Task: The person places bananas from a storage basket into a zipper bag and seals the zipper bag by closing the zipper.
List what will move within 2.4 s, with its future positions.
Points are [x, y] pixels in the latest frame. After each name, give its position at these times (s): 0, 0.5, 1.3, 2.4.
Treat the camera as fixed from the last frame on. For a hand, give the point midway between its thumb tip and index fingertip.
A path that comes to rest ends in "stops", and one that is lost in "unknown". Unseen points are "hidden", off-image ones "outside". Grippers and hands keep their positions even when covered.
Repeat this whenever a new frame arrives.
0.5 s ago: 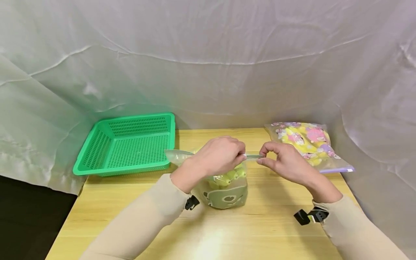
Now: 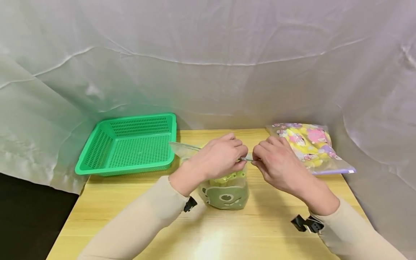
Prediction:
left hand: [243, 159] [233, 153] [209, 146] [199, 144]
right hand: [256, 162] [260, 160] [266, 157] [269, 155]

